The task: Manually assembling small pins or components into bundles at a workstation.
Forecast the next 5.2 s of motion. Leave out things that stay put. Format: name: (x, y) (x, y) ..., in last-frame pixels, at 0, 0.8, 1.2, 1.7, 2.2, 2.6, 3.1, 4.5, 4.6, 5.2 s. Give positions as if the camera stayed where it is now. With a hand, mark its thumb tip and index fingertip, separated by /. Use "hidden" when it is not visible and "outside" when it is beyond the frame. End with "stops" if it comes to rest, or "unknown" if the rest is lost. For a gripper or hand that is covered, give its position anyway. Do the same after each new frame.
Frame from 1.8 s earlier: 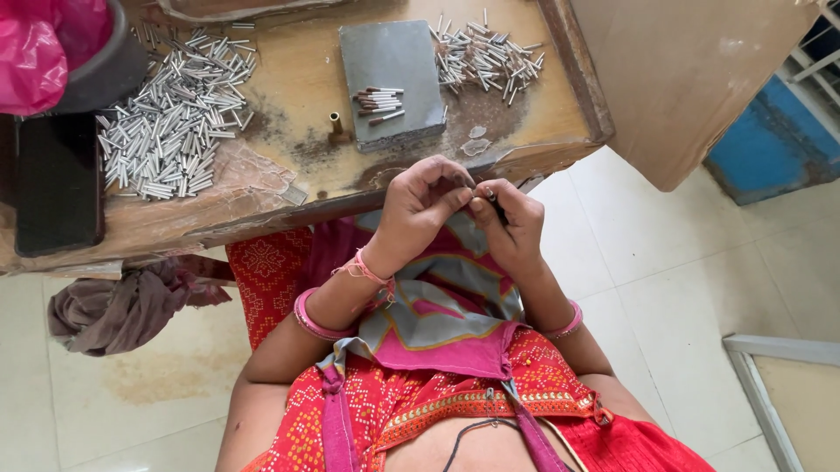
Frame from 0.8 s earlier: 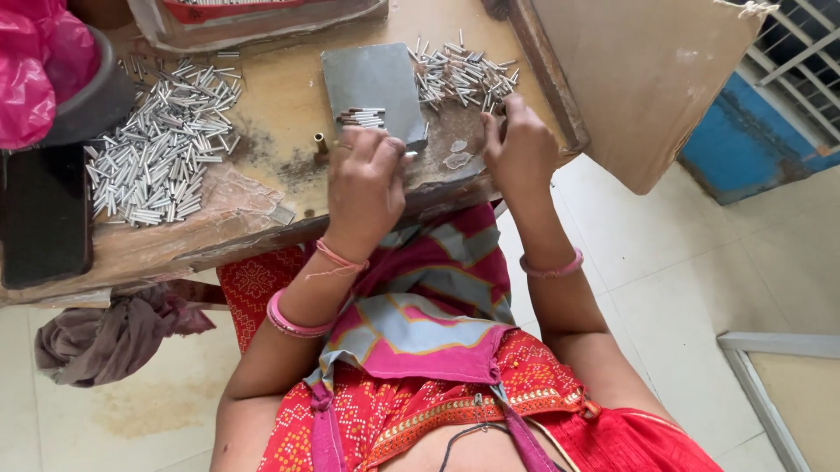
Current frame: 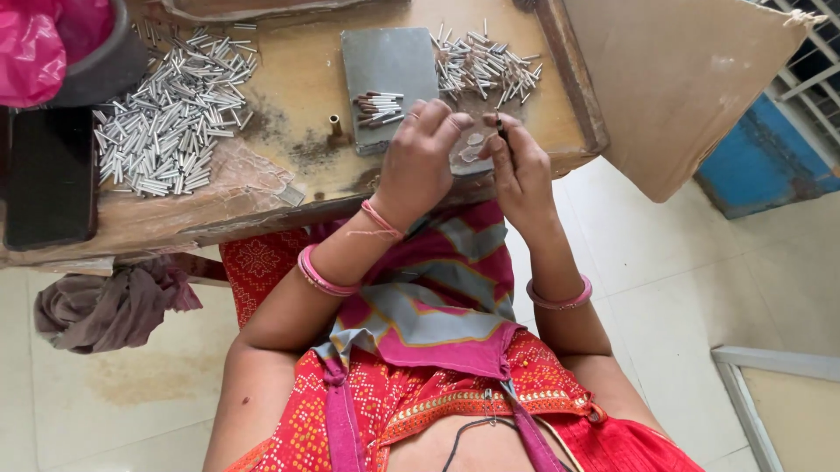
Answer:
black-handled needle tool: (503, 135) (498, 193) (503, 194) (492, 210) (496, 210) (470, 130) (483, 150) (481, 204) (484, 204) (498, 208)
small silver pin: hidden (461, 160) (478, 180) (473, 190) (468, 189) hidden hidden (376, 126) stops
small silver pin: hidden hidden hidden hidden hidden (446, 110) (460, 142) (458, 177) (456, 177) (465, 185)
left hand: (458, 139)/(468, 120) (450, 147)/(450, 143) (463, 175)/(463, 169) (460, 182)/(461, 175) (459, 180)/(456, 177) (410, 143)/(404, 131) (426, 127)/(423, 110) (452, 171)/(449, 166) (450, 169)/(446, 163) (454, 178)/(455, 172)
right hand: (492, 140)/(485, 131) (481, 182)/(474, 161) (474, 190)/(483, 188) (471, 196)/(471, 196) (470, 195)/(476, 196) (454, 119)/(455, 104) (469, 150)/(475, 142) (467, 186)/(460, 153) (469, 190)/(461, 163) (471, 196)/(476, 196)

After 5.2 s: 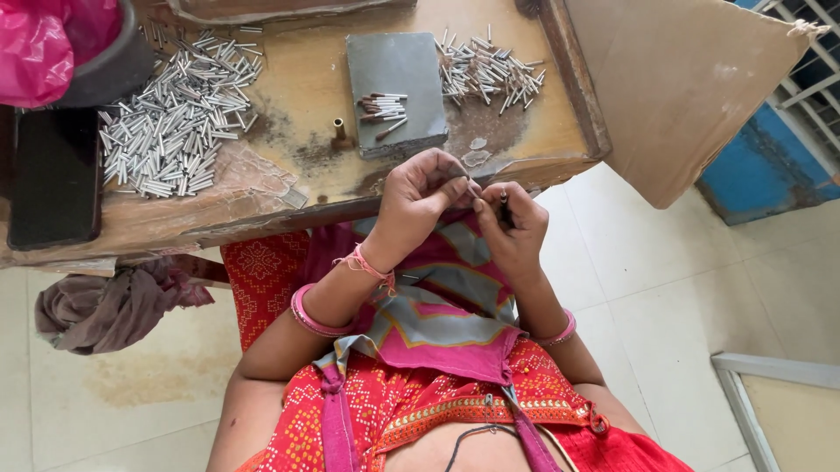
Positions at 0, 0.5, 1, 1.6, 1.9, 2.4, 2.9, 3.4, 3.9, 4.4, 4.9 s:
black-handled needle tool: (505, 214) (499, 220) (499, 216) (430, 78) (528, 73) (531, 124) (506, 142) (506, 168) (496, 199) (506, 201) (505, 206)
small silver pin: hidden hidden hidden hidden hidden hidden (483, 134) (469, 153) (467, 159) (478, 184) (476, 184)
left hand: (463, 182)/(464, 177) (470, 193)/(465, 189) (469, 191)/(464, 183) (360, 165)/(347, 139) (356, 153)/(355, 143) (379, 156)/(370, 146) (473, 176)/(474, 159) (463, 151)/(462, 153) (464, 160)/(461, 157) (471, 184)/(474, 178) (465, 173)/(463, 168)
right hand: (479, 200)/(484, 201) (475, 209)/(478, 207) (476, 204)/(480, 204) (410, 83)/(404, 58) (505, 59)/(499, 46) (516, 120)/(524, 112) (491, 136)/(499, 130) (478, 161)/(480, 146) (480, 178)/(477, 141) (482, 187)/(482, 183) (484, 189)/(486, 190)

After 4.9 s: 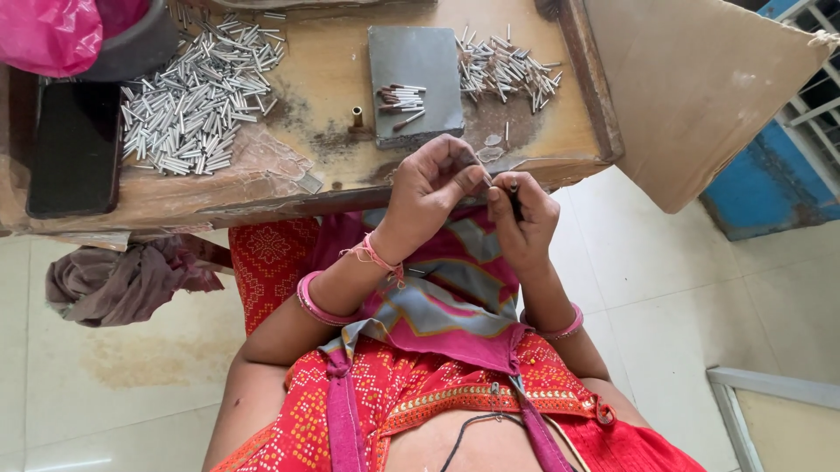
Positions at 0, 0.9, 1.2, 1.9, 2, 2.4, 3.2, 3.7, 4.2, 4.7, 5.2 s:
black-handled needle tool: (514, 205) (510, 210) (518, 131) (507, 181) (498, 185) (495, 194) (493, 199) (506, 194) (463, 185) (493, 185) (471, 158)
small silver pin: (507, 131) (507, 131) (507, 116) (480, 165) (478, 160) (475, 166) hidden hidden hidden (479, 173) hidden
left hand: (477, 170)/(475, 164) (470, 199)/(467, 189) (400, 108)/(405, 89) (470, 161)/(466, 163) (462, 148)/(461, 150) (464, 160)/(460, 157) (465, 170)/(462, 162) (475, 172)/(481, 172) (432, 168)/(424, 167) (457, 179)/(453, 166) (412, 144)/(413, 134)
right hand: (494, 187)/(496, 188) (490, 192)/(492, 191) (510, 125)/(520, 122) (482, 171)/(480, 163) (482, 170)/(477, 153) (478, 174)/(477, 132) (470, 187)/(473, 195) (491, 183)/(493, 190) (435, 178)/(436, 169) (473, 169)/(472, 168) (474, 152)/(456, 125)

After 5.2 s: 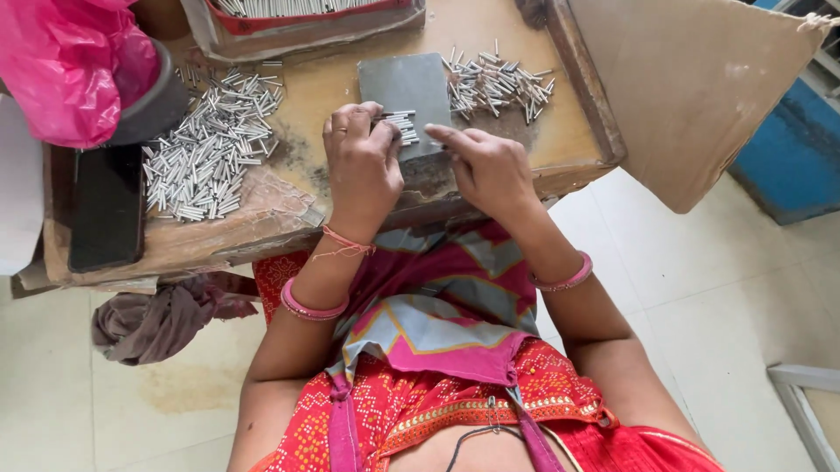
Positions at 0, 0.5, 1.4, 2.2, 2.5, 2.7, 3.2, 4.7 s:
black-handled needle tool: (454, 153) (448, 152) (521, 164) (493, 212) (495, 226) (497, 231) (511, 233) (513, 178)
small silver pin: hidden hidden hidden (464, 177) (471, 199) (469, 205) (479, 213) hidden
left hand: (395, 143)/(394, 133) (403, 140)/(401, 133) (465, 212)/(468, 197) (451, 164)/(449, 161) (462, 190)/(460, 184) (460, 196)/(460, 189) (468, 209)/(468, 202) (410, 151)/(405, 132)
right hand: (457, 148)/(436, 122) (444, 171)/(436, 147) (505, 157)/(512, 150) (480, 194)/(470, 170) (480, 210)/(476, 171) (481, 219)/(476, 186) (484, 222)/(491, 221) (501, 171)/(509, 163)

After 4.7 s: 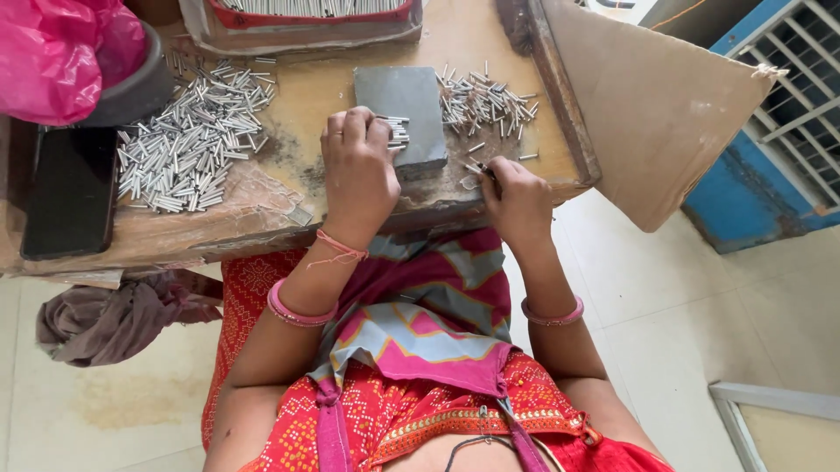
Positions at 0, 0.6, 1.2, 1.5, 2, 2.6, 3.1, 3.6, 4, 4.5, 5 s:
black-handled needle tool: (493, 181) (487, 201) (476, 223) (479, 234) (493, 229) (492, 231) (488, 153) (497, 186) (483, 209) (488, 221) (501, 225)
small silver pin: (474, 168) (462, 184) (453, 195) (451, 204) (465, 210) (466, 209) hidden hidden hidden hidden hidden
small silver pin: (475, 147) (475, 147) (475, 147) (475, 147) (475, 147) (475, 147) (472, 147) (475, 174) (459, 181) (459, 192) (469, 204)
left hand: (397, 151)/(393, 132) (450, 183)/(457, 170) (450, 193)/(445, 189) (443, 193)/(442, 187) (456, 203)/(455, 197) (463, 211)/(463, 203) (395, 139)/(395, 123) (457, 177)/(469, 160) (444, 164)/(445, 162) (444, 172)/(443, 166) (461, 198)/(459, 194)
right hand: (483, 174)/(490, 167) (471, 197)/(466, 184) (462, 208)/(457, 174) (465, 220)/(456, 193) (468, 217)/(471, 217) (466, 219)/(468, 220) (481, 149)/(483, 143) (477, 180)/(477, 179) (474, 194)/(465, 164) (472, 203)/(461, 181) (475, 212)/(480, 214)

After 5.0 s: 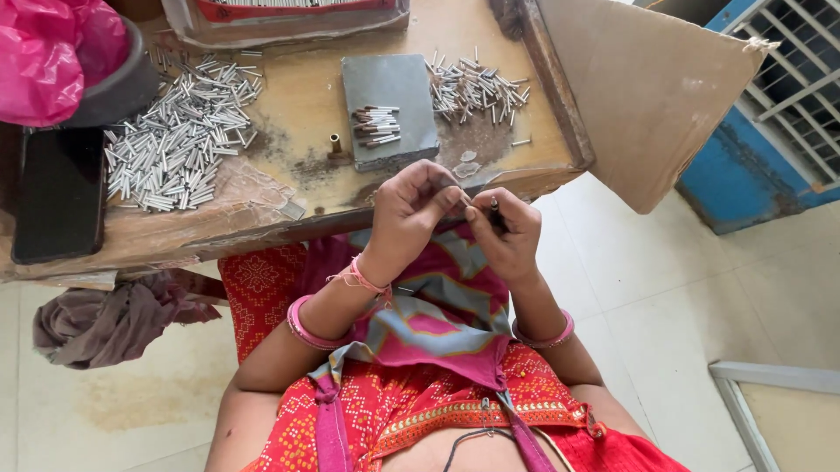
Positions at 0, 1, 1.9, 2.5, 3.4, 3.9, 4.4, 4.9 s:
black-handled needle tool: (497, 220) (543, 166) (482, 226) (482, 231) (489, 234) (484, 243) (528, 121) (513, 150)
small silver pin: (521, 142) (531, 155) (459, 197) (455, 202) (463, 204) (460, 226) (427, 144) (407, 128)
left hand: (456, 193)/(454, 190) (409, 156)/(406, 141) (450, 179)/(448, 179) (444, 184)/(442, 180) (460, 211)/(458, 205) (454, 216)/(454, 208) (418, 147)/(412, 140) (473, 163)/(477, 152)
right hand: (470, 207)/(476, 210) (537, 156)/(544, 152) (469, 206)/(462, 184) (466, 216)/(460, 191) (464, 221)/(468, 222) (465, 232)/(464, 229) (519, 116)/(534, 109) (497, 145)/(507, 142)

